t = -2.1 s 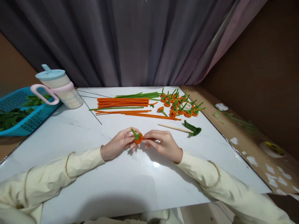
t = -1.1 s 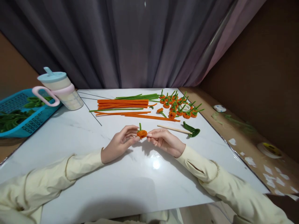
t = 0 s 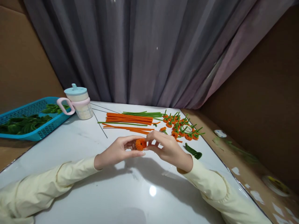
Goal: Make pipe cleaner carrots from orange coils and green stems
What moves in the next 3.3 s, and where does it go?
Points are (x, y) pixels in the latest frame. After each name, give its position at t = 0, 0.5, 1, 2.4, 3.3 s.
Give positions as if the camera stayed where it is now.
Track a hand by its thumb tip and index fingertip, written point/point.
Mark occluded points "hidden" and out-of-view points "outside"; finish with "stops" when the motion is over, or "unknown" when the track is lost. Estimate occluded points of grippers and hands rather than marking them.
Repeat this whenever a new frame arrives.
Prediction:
orange coiled carrot with green stem: (140, 144) (140, 150) (140, 150) (138, 156) (143, 146)
left hand: (145, 153)/(147, 142) (143, 157)/(148, 148) (143, 157)/(146, 150) (144, 163)/(140, 163) (143, 141)/(138, 155)
right hand: (145, 145)/(146, 145) (146, 147)/(146, 152) (149, 155)/(142, 155) (147, 161)/(139, 159) (145, 144)/(143, 148)

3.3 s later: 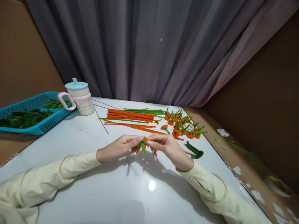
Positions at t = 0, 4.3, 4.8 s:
orange coiled carrot with green stem: (144, 142) (180, 154) (180, 154)
orange pipe cleaner: (149, 130) (149, 130) (156, 133)
left hand: (144, 137)/(139, 152) (137, 130)/(137, 128) (140, 121)/(142, 123)

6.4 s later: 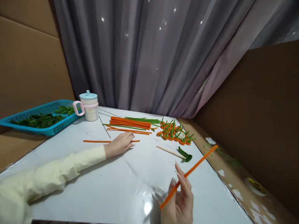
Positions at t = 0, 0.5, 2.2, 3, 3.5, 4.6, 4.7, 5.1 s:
orange pipe cleaner: (110, 141) (106, 153) (130, 134) hidden hidden hidden hidden hidden
orange pipe cleaner: (188, 174) (157, 181) (149, 163) (152, 167) (153, 167) stops
left hand: (134, 145)/(134, 142) (133, 145)/(132, 149) (135, 133)/(131, 137) (136, 134)/(134, 137) stops
right hand: (172, 183)/(177, 176) (152, 183)/(152, 170) (153, 135)/(153, 129) (137, 136)/(133, 135) stops

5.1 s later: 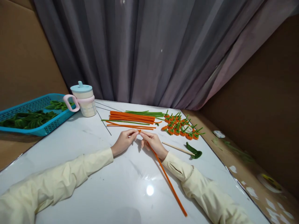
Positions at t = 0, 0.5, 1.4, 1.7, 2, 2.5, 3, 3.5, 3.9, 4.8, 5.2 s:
left hand: (138, 132)/(139, 137) (139, 132)/(140, 136) (138, 133)/(140, 136) (138, 133)/(140, 136) (139, 134)/(138, 139) (139, 135)/(135, 141) (138, 135)/(136, 141) (138, 135)/(138, 140) (138, 133)/(135, 142) (141, 134)/(137, 140) (140, 135)/(138, 140)
right hand: (140, 133)/(136, 131) (140, 133)/(135, 132) (141, 132)/(135, 132) (141, 133)/(135, 131) (141, 136)/(137, 132) (142, 140)/(137, 132) stops

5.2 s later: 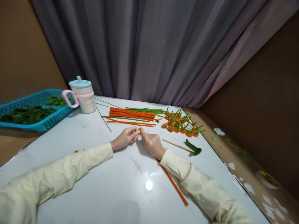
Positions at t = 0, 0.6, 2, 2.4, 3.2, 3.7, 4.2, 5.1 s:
orange pipe cleaner: (77, 151) (84, 149) (95, 147) (101, 144) (105, 140) (106, 138) (107, 136) (109, 136)
orange pipe cleaner: (164, 169) (164, 168) (163, 169) (162, 170) (161, 175) (163, 174) stops
left hand: (141, 131)/(138, 136) (141, 131)/(139, 135) (139, 132)/(139, 134) (138, 133)/(141, 133) (135, 137)/(140, 135) (131, 137)/(137, 137) (134, 135)/(137, 137) (137, 135)/(139, 135)
right hand: (143, 135)/(139, 128) (143, 133)/(141, 128) (141, 135)/(141, 134) (141, 134)/(140, 133) (142, 137)/(141, 137) (140, 136)/(138, 128) (140, 135)/(138, 131) (143, 135)/(139, 136)

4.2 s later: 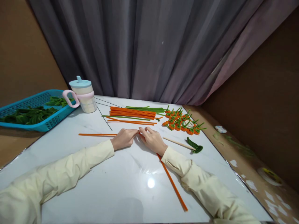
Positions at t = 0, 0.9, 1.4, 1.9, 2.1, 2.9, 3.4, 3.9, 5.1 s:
orange pipe cleaner: (108, 135) (110, 135) (111, 132) (119, 121) (120, 121) (121, 122) (122, 122) (122, 122) (112, 130)
orange pipe cleaner: (166, 170) (167, 171) (168, 169) (171, 171) (172, 172) stops
right hand: (140, 134)/(139, 129) (143, 134)/(140, 135) (142, 133)/(140, 131) (139, 135)/(142, 139) (138, 138)/(141, 141) (139, 139)/(141, 142) (139, 140)/(141, 141) (139, 140)/(141, 141) (139, 138)/(141, 138)

